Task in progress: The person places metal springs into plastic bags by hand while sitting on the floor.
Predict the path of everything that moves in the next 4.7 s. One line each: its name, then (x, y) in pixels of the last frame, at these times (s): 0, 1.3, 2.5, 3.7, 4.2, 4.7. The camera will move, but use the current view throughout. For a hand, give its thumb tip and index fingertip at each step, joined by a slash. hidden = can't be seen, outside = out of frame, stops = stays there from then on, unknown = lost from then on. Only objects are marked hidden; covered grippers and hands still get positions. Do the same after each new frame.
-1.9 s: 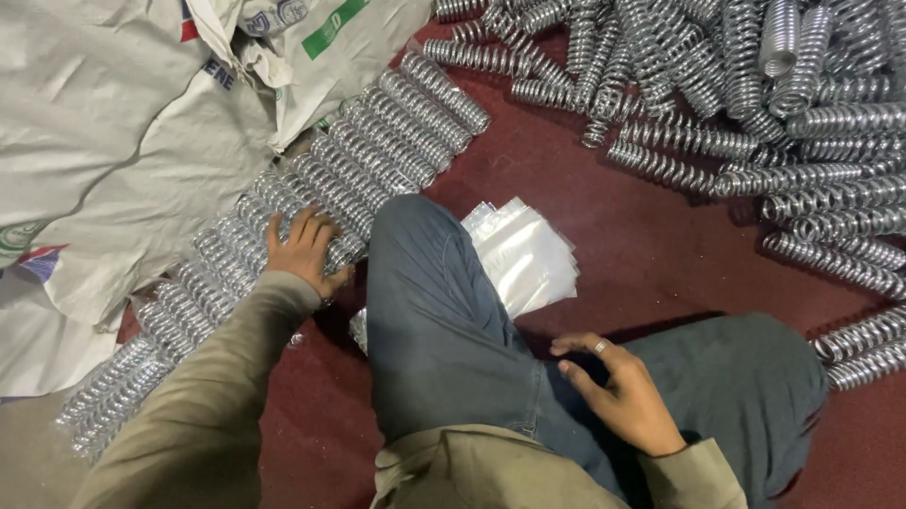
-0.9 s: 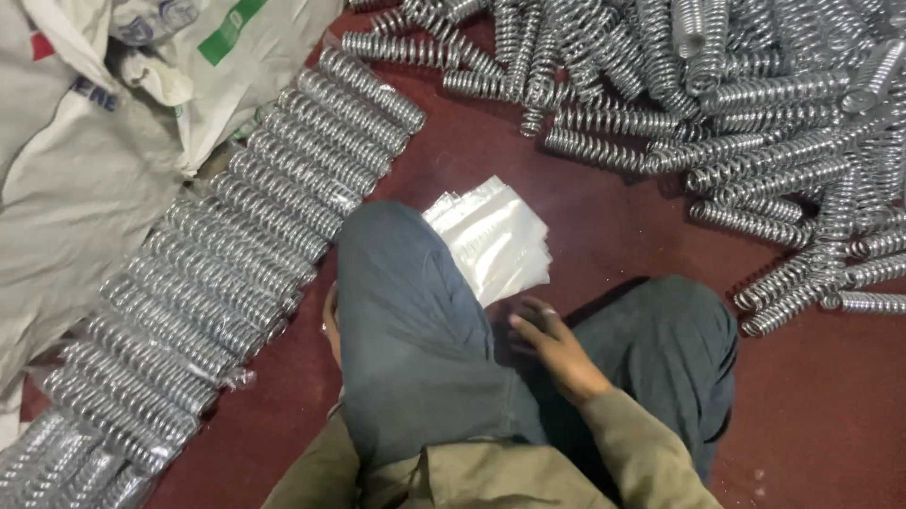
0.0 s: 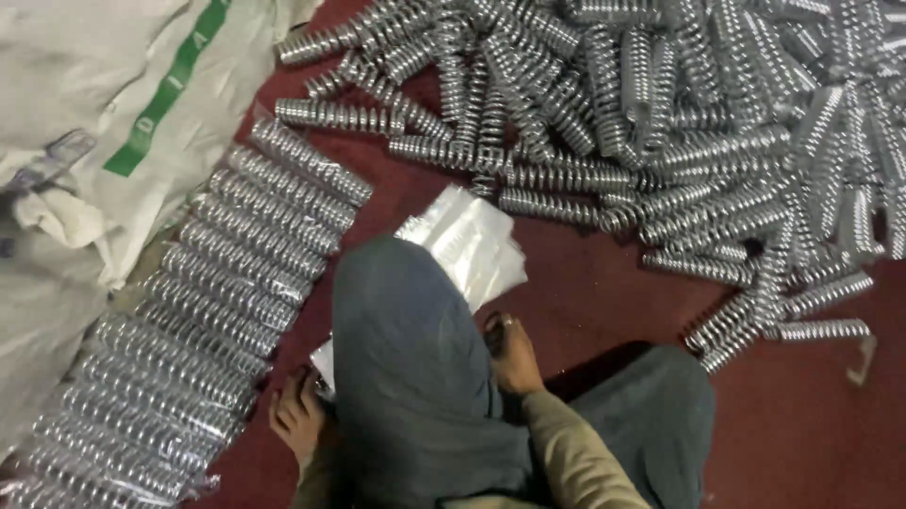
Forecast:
metal coil spring: hidden hidden (648, 177) (653, 261) stops
clear plastic bag: hidden hidden hidden (537, 209) (588, 412) (561, 348)
stack of clear plastic bags: (456, 252) (479, 259) stops
left hand: (312, 381)/(308, 372) (339, 379)/(346, 383) (280, 399)/(259, 369) (547, 213)/(533, 199) (615, 343)/(604, 336) (568, 227)/(564, 233)
right hand: (479, 347)/(488, 329) (766, 438)/(764, 434) (650, 181)/(656, 163) (593, 256)/(670, 186) (648, 325)/(644, 340) (604, 231)/(600, 234)

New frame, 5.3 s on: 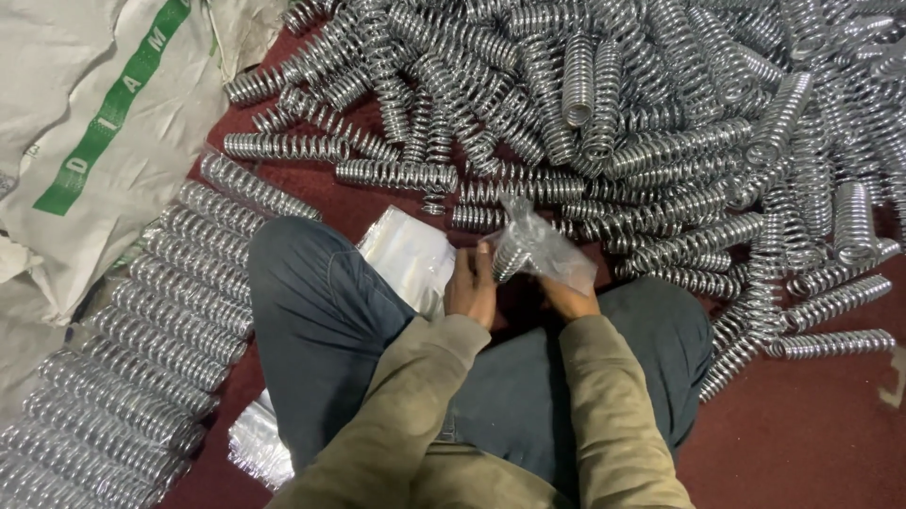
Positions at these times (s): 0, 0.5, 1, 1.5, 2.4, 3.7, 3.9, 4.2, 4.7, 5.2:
metal coil spring: (515, 252) (512, 262) (523, 267) (471, 251) (544, 312) (137, 297) (149, 307) hidden hidden hidden
metal coil spring: (503, 221) (503, 221) (503, 221) (503, 221) (503, 221) (503, 221) (503, 221) (502, 199) (527, 215) (551, 235)
clear plastic bag: (541, 247) (499, 262) (509, 260) (466, 240) (546, 313) (133, 295) (149, 307) hidden hidden hidden
clear plastic bag: hidden hidden hidden hidden hidden hidden hidden hidden (421, 223) (497, 248)
left hand: (484, 242)/(465, 251) (487, 285)/(493, 286) (481, 281)/(474, 269) (499, 284)/(467, 262) (568, 305)/(560, 312) (185, 313)/(88, 282) (175, 339)/(156, 283) (311, 218)/(312, 198) (385, 197)/(385, 200) (516, 264)/(500, 245)
right hand: (522, 262)/(529, 246) (529, 267)/(535, 262) (521, 282)/(531, 263) (486, 341)/(500, 266) (581, 326)/(567, 276) (511, 259)/(514, 217) (543, 245)/(548, 200) (546, 238)/(552, 193) (525, 199)/(549, 187) (523, 277)/(546, 207)

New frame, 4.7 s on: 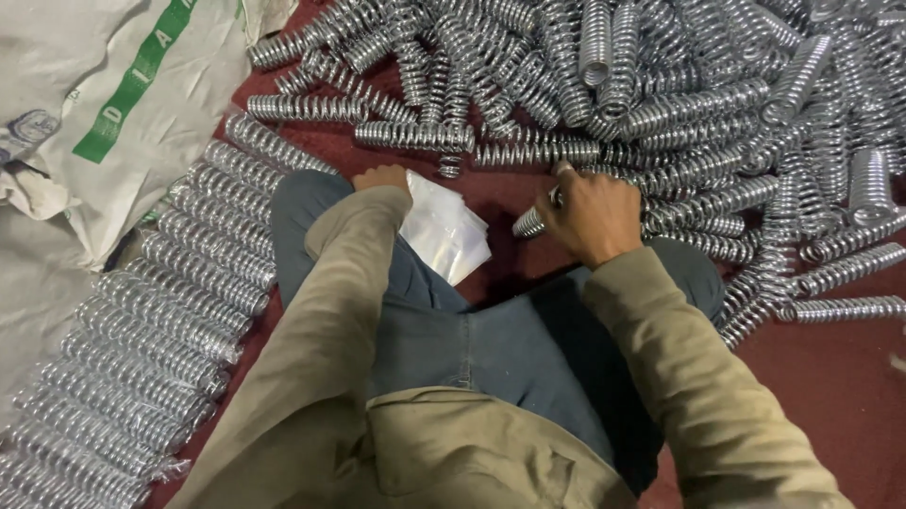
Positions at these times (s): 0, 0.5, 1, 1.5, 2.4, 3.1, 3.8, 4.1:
metal coil spring: (541, 215) (567, 239) (567, 239) (567, 239) (545, 246) (546, 299) (192, 296) hidden
metal coil spring: (413, 137) (413, 137) (413, 137) (413, 137) (413, 137) (413, 137) (413, 137) (402, 156)
clear plastic bag: (432, 219) (511, 250) (537, 361) (569, 293) (524, 237) (539, 301) (196, 299) hidden
left hand: (397, 193)/(397, 196) (531, 266)/(514, 248) (529, 322)/(533, 329) (552, 211)/(550, 223) (551, 277)/(518, 248) (549, 319)/(555, 282) (264, 353)/(233, 318) (300, 254)/(282, 238)
right hand: (539, 199)/(563, 186) (538, 281)/(563, 211) (603, 325)/(596, 328) (584, 217)/(577, 215) (525, 316)/(541, 246) (544, 297)/(536, 256) (482, 267)/(482, 248) (452, 175)/(430, 146)

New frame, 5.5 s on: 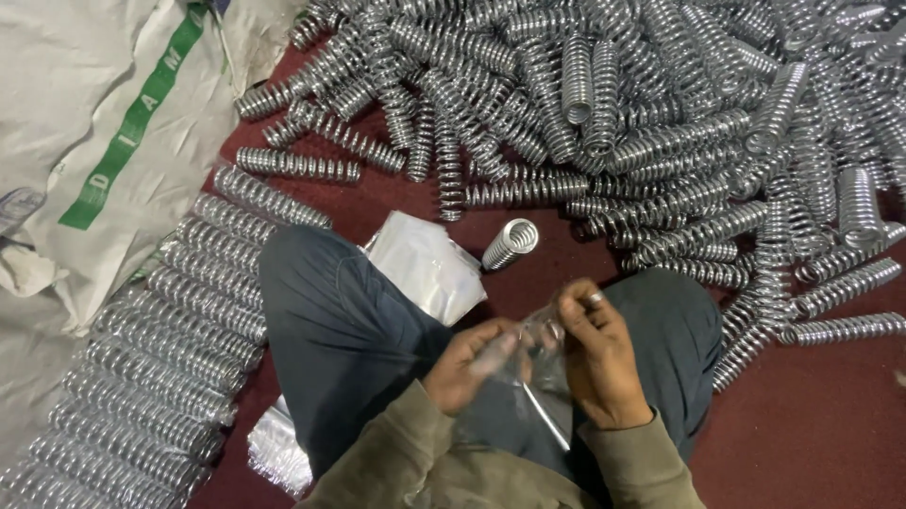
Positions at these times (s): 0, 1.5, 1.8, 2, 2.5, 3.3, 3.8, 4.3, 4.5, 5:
metal coil spring: (510, 243) (518, 305) (521, 323) (504, 310) (215, 305) hidden hidden hidden hidden hidden
metal coil spring: (527, 191) (527, 191) (527, 191) (527, 191) (509, 189) (505, 222) (512, 243) stops
clear plastic bag: (531, 375) (519, 305) (520, 321) (507, 311) (217, 306) hidden hidden hidden hidden hidden
clear plastic bag: hidden hidden hidden hidden hidden (425, 252) (427, 251) (482, 233) (500, 312) (488, 385)
left hand: (514, 337)/(527, 352) (529, 325)/(537, 264) (561, 333)/(557, 315) (534, 325)/(523, 311) (272, 352)/(252, 317) (379, 225)/(381, 226) (377, 222)/(377, 228) (486, 238)/(472, 210) (479, 315)/(494, 265) (494, 362)/(508, 320)
right hand: (562, 302)/(565, 306) (536, 310)/(525, 311) (552, 319)/(549, 266) (521, 317)/(514, 264) (510, 226)/(521, 186) (492, 241)/(513, 220) (529, 263)/(579, 217) (515, 201)/(519, 192) (543, 252)/(545, 258) (541, 325)/(540, 333)

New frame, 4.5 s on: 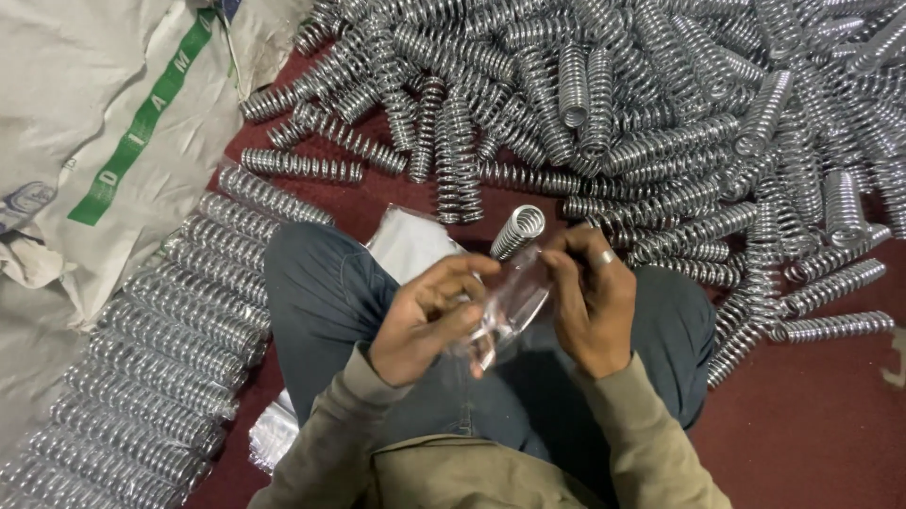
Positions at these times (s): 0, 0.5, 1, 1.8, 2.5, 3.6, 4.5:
metal coil spring: (518, 232) (518, 232) (518, 232) (505, 247) (513, 276) (229, 295) hidden
metal coil spring: hidden hidden hidden hidden hidden (631, 225) (509, 229)
clear plastic bag: (503, 308) (490, 382) (506, 398) (494, 276) (516, 292) (234, 297) hidden
left hand: (482, 310)/(496, 262) (496, 358)/(509, 317) (499, 342)/(518, 368) (482, 248)/(478, 232) (537, 309)/(540, 264) (284, 345)/(260, 291) (364, 214)/(364, 214)
right hand: (544, 249)/(546, 256) (541, 322)/(541, 331) (536, 319)/(536, 338) (508, 265)/(518, 243) (527, 317)/(518, 307) (616, 254)/(610, 207) (488, 244)/(515, 218)

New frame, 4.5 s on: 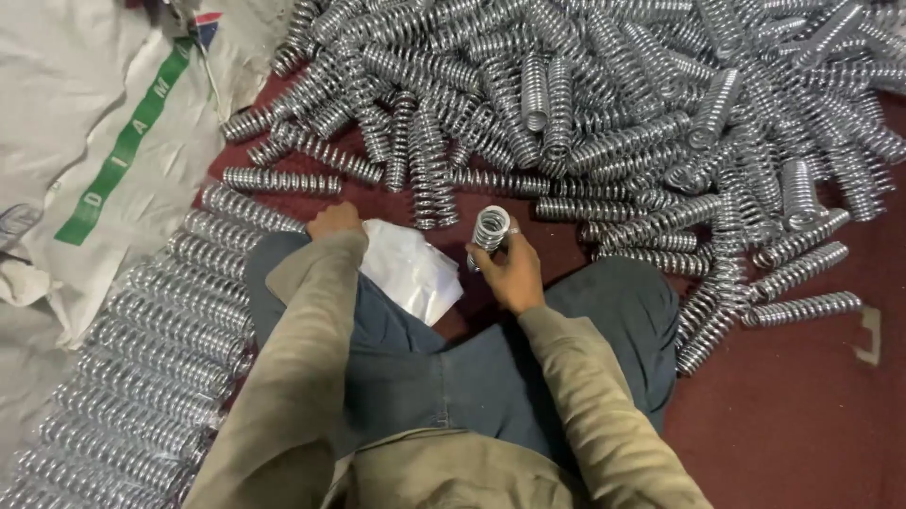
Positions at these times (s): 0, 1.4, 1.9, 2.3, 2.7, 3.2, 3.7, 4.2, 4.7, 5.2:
metal coil spring: (488, 233) (491, 245) (498, 270) (500, 246) (502, 285) (249, 250) (212, 292) hidden hidden hidden
clear plastic bag: (403, 264) (506, 304) (498, 255) (502, 243) (498, 282) (246, 248) (212, 292) hidden hidden hidden
stack of clear plastic bags: (411, 271) (411, 271) (411, 271) (411, 271) (411, 271) (411, 271) (411, 271) (395, 260) (402, 268) (385, 332)
thin bundle of clear plastic bags: hidden hidden hidden hidden hidden hidden hidden (289, 372) (271, 414) (140, 446)
left hand: (351, 227)/(351, 227) (471, 240)/(472, 245) (497, 279)/(487, 252) (506, 314)/(487, 264) (561, 301)/(568, 280) (303, 261)/(292, 253) (295, 397)/(268, 380) (268, 377)/(265, 360) (279, 429)/(245, 438) (119, 455)/(109, 410)
right hand: (469, 248)/(494, 222) (497, 239)/(500, 242) (507, 289)/(504, 267) (520, 288)/(509, 265) (538, 291)/(536, 236) (477, 302)/(478, 269) (447, 314)/(443, 288) (413, 281)/(410, 255) (420, 287)/(422, 249) (280, 360)/(264, 263)

